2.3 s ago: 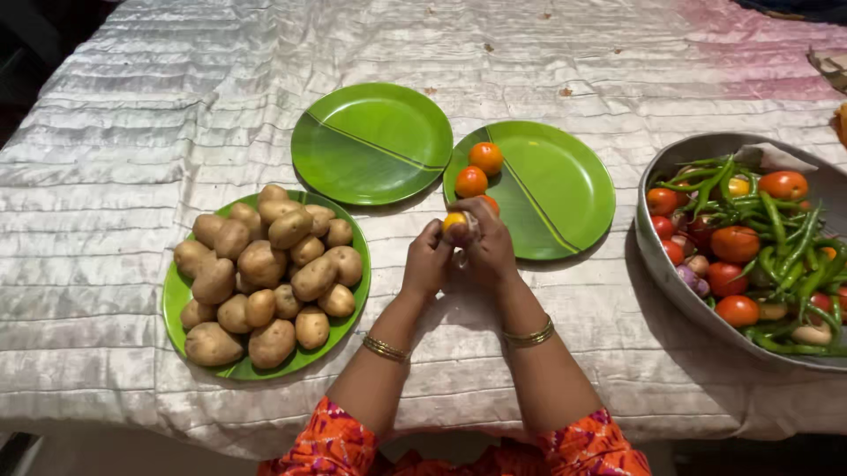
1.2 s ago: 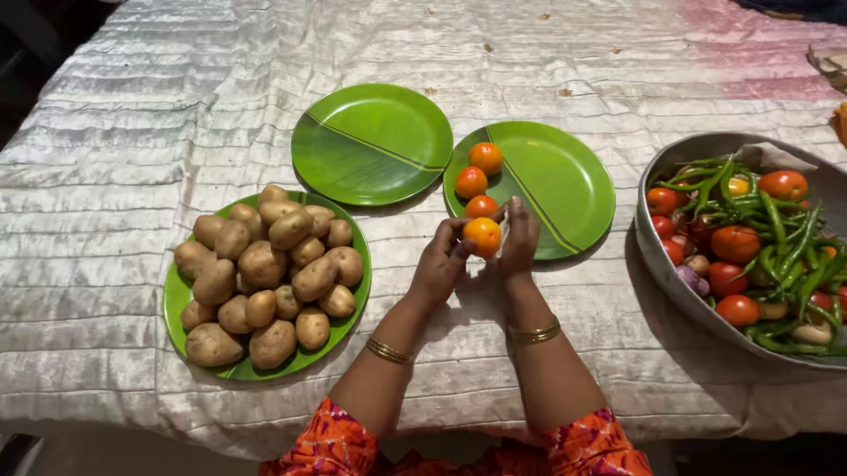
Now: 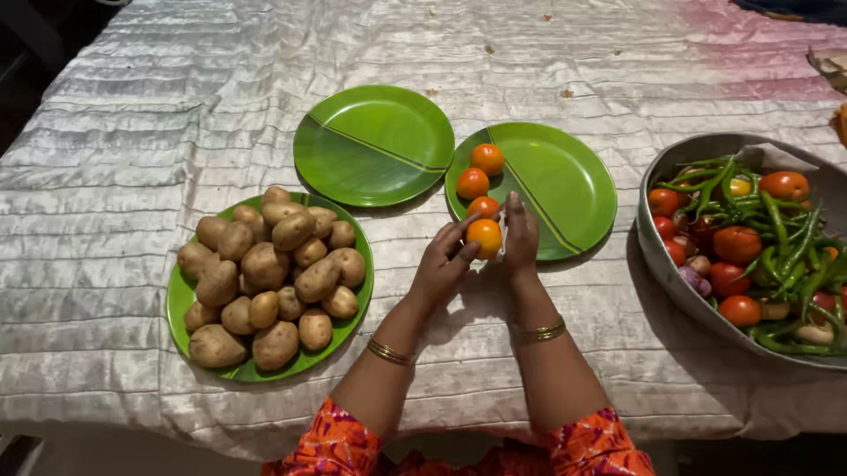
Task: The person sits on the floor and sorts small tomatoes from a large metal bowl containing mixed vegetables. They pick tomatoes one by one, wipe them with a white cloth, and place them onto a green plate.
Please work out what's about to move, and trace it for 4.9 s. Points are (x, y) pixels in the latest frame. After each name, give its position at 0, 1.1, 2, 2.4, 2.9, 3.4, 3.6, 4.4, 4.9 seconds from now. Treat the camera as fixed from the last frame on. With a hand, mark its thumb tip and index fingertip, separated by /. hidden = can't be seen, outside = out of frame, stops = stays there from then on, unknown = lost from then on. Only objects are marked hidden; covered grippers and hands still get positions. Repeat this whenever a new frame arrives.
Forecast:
yellow-orange tomato: (483, 238) (461, 239) (470, 229) (474, 225) (476, 231) (461, 232) (458, 227) (461, 232) (450, 223)
small white cloth: (502, 218) hidden (442, 206) hidden hidden hidden hidden hidden hidden
left hand: (479, 246)/(481, 215) (475, 242)/(458, 223) (428, 224)/(444, 210) (448, 226)/(460, 220) (453, 227)/(457, 232) (460, 234)/(464, 228) (454, 231)/(462, 219) (451, 229)/(457, 212) (451, 225)/(443, 207)
right hand: (518, 194)/(498, 214) (473, 213)/(463, 215) (443, 248)/(434, 204) (454, 227)/(470, 204) (472, 218)/(471, 213) (486, 210)/(468, 227) (484, 209)/(468, 219) (477, 221)/(458, 220) (470, 218)/(456, 209)

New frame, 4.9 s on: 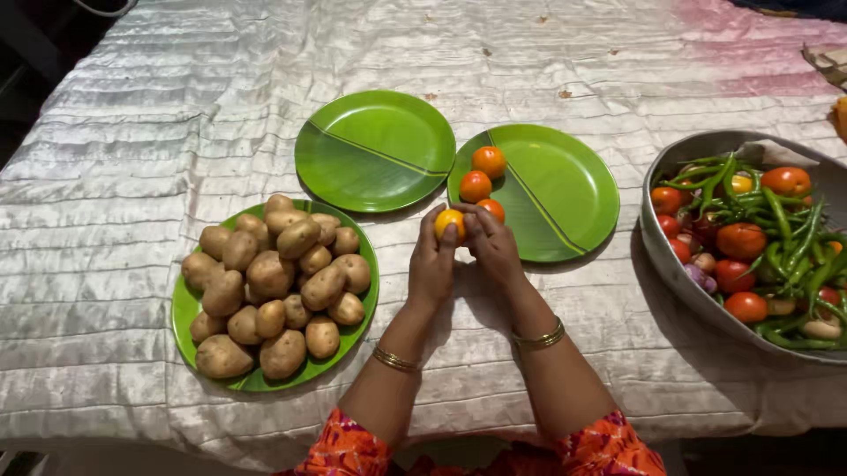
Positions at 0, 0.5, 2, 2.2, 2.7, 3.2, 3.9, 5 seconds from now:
yellow-orange tomato: (450, 225) (464, 246) (459, 242) (458, 236) (464, 220) (475, 235) (530, 195) (518, 225)
left hand: (451, 226)/(442, 208) (444, 227)/(463, 228) (433, 225)/(448, 228) (428, 226)/(449, 223) (448, 228)/(451, 217) (462, 238)/(466, 225) (468, 242)/(479, 224) (472, 237)/(481, 231)
right hand: (470, 218)/(455, 211) (478, 229)/(454, 216) (459, 235)/(448, 224) (461, 232)/(452, 216) (459, 227)/(469, 202) (504, 208)/(483, 213) (512, 194)/(538, 185) (600, 189)/(608, 187)

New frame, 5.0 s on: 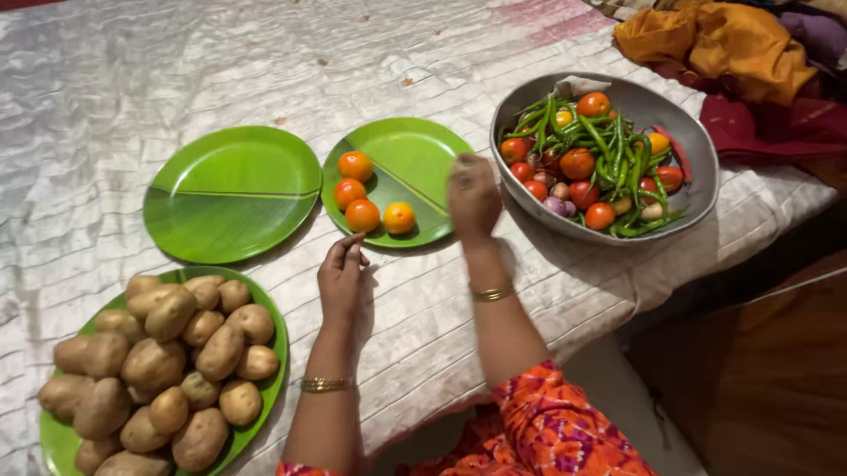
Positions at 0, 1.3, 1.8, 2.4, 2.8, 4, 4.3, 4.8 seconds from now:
small red tomato: (535, 190) (531, 118) (396, 202) (382, 200) (371, 209) (379, 222) (352, 220) (370, 215)
small white cloth: hidden hidden hidden hidden hidden (390, 209) (361, 199) (375, 198)
left hand: (357, 246)/(365, 237) (363, 229)/(363, 212) (393, 213)/(386, 197) (385, 210)/(372, 201) (367, 216)/(363, 206) (365, 217)/(379, 229) (340, 220)/(357, 217) (368, 214)/(368, 201)
right hand: (458, 163)/(464, 160) (516, 117)/(537, 106) (407, 185)/(395, 191) (413, 176)/(390, 190) (389, 175)/(384, 197) (386, 174)/(389, 203) (347, 202)/(352, 199) (378, 179)/(376, 199)

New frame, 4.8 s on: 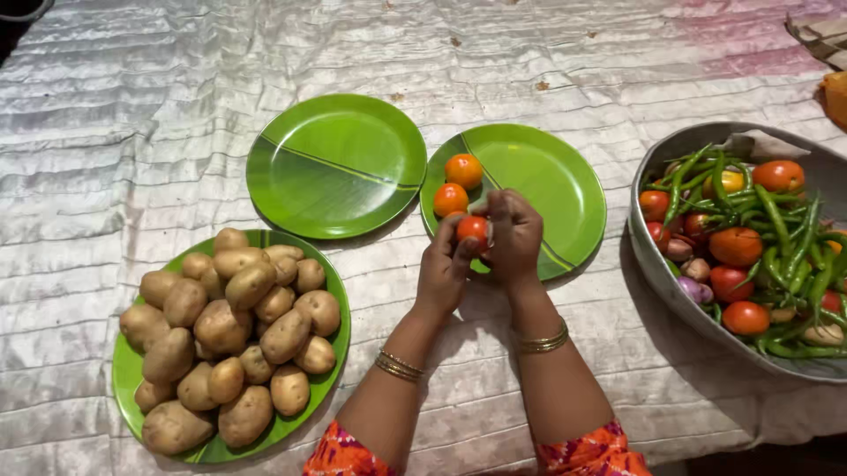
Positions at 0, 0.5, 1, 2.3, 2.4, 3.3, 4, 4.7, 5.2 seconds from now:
small red tomato: (474, 234) (458, 241) (478, 228) (464, 232) (461, 232) (470, 229) (455, 232) (469, 227) (458, 225)
small white cloth: (484, 216) (464, 221) (489, 232) (484, 230) (482, 229) (483, 230) (476, 216) (480, 240) (471, 237)
left hand: (475, 236)/(474, 215) (437, 222)/(448, 211) (484, 242)/(470, 211) (435, 227)/(469, 224) (430, 225)/(473, 228) (456, 226)/(472, 235) (437, 222)/(461, 246) (453, 231)/(478, 243) (436, 220)/(475, 232)
right hand: (496, 195)/(483, 215) (458, 217)/(450, 217) (501, 194)/(474, 211) (490, 195)/(481, 222) (485, 197)/(480, 224) (490, 197)/(469, 211) (458, 213)/(455, 216) (484, 203)/(462, 210) (473, 204)/(460, 205)

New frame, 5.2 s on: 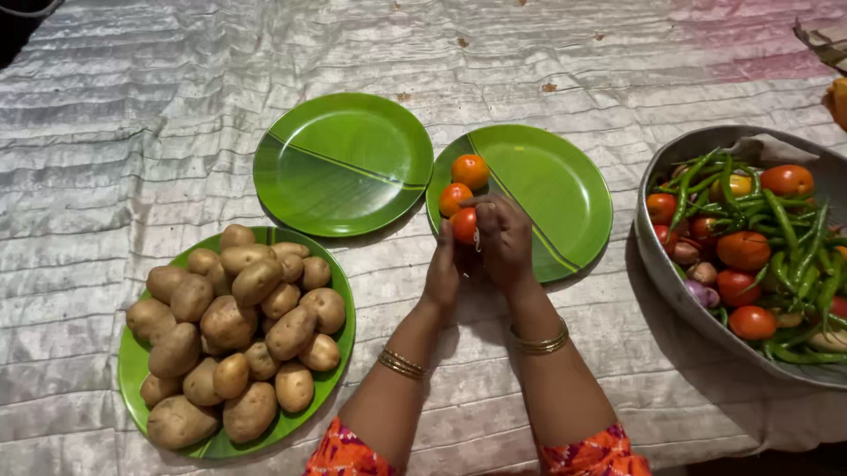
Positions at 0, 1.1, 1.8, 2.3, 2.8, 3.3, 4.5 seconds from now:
small red tomato: (464, 225) (474, 244) (426, 240) (486, 214) (547, 243) (543, 242) (538, 253)
small white cloth: (478, 237) (500, 210) (443, 248) (497, 226) (550, 239) (554, 240) (743, 232)
left hand: (442, 220)/(481, 232) (472, 231)/(466, 233) (382, 225)/(430, 212) (456, 219)/(463, 209) (487, 244)/(466, 209) (496, 256)/(472, 211) (465, 216)/(441, 192)
right hand: (480, 204)/(466, 205) (481, 197)/(502, 228) (436, 263)/(411, 222) (473, 237)/(473, 198) (535, 253)/(532, 231) (546, 236)/(544, 234) (732, 231)/(748, 230)

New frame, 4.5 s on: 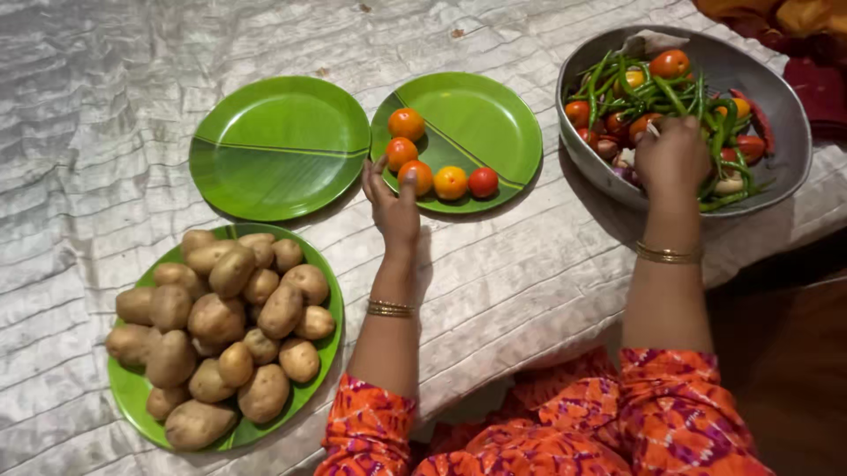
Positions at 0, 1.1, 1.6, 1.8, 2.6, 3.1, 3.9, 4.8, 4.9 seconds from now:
oval red-orange tomato: (646, 128) (613, 166) (469, 129) (364, 183) (380, 190) (384, 192) (390, 195) (360, 193) (362, 188)
small white cloth: (652, 131) hidden hidden hidden (406, 186) (389, 186) (405, 172) (377, 196) (379, 191)
left hand: (411, 172)/(383, 156) (417, 176)/(391, 159) (368, 172)/(367, 151) (334, 174)/(351, 154) (353, 176)/(380, 175) (368, 186)/(382, 177) (377, 177)/(398, 188) (338, 186)/(367, 180) (358, 181)/(373, 185)
right hand: (644, 132)/(657, 129) (601, 170)/(630, 140) (453, 147)/(476, 113) (349, 180)/(363, 162) (388, 152)/(398, 172) (365, 178)/(366, 165) (389, 158)/(373, 157) (347, 204)/(349, 179) (351, 195)/(354, 179)

